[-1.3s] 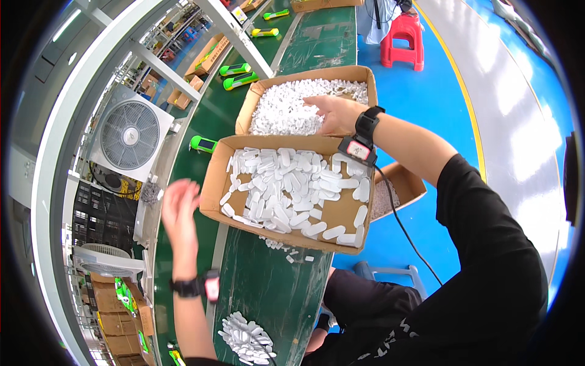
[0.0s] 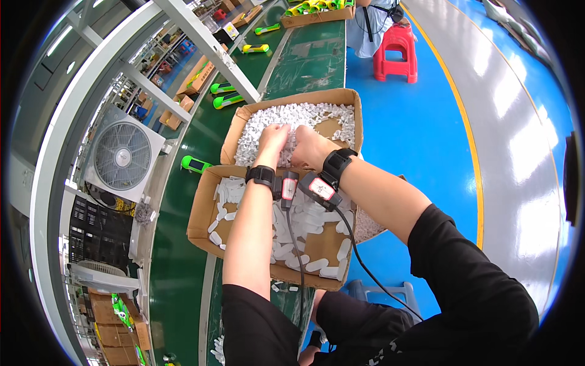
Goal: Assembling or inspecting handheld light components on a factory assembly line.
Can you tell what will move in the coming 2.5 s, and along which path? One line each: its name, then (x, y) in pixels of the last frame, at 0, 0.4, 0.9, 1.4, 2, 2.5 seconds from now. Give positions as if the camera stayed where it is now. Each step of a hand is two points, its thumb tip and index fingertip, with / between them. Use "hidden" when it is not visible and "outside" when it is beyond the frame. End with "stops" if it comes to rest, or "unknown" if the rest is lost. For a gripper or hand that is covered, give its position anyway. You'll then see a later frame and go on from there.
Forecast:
handful of small white plastic parts: (290, 146) (291, 122) (302, 133) (271, 132) (216, 233) (243, 261)
left hand: (290, 123)/(288, 130) (286, 104)/(285, 110) (296, 118)/(295, 123) (260, 115)/(260, 120) (200, 225)/(201, 222) (227, 259)/(226, 255)
right hand: (295, 157)/(301, 150) (287, 145)/(302, 126) (296, 157)/(308, 141) (261, 162)/(274, 140) (210, 222)/(201, 220) (238, 256)/(237, 254)

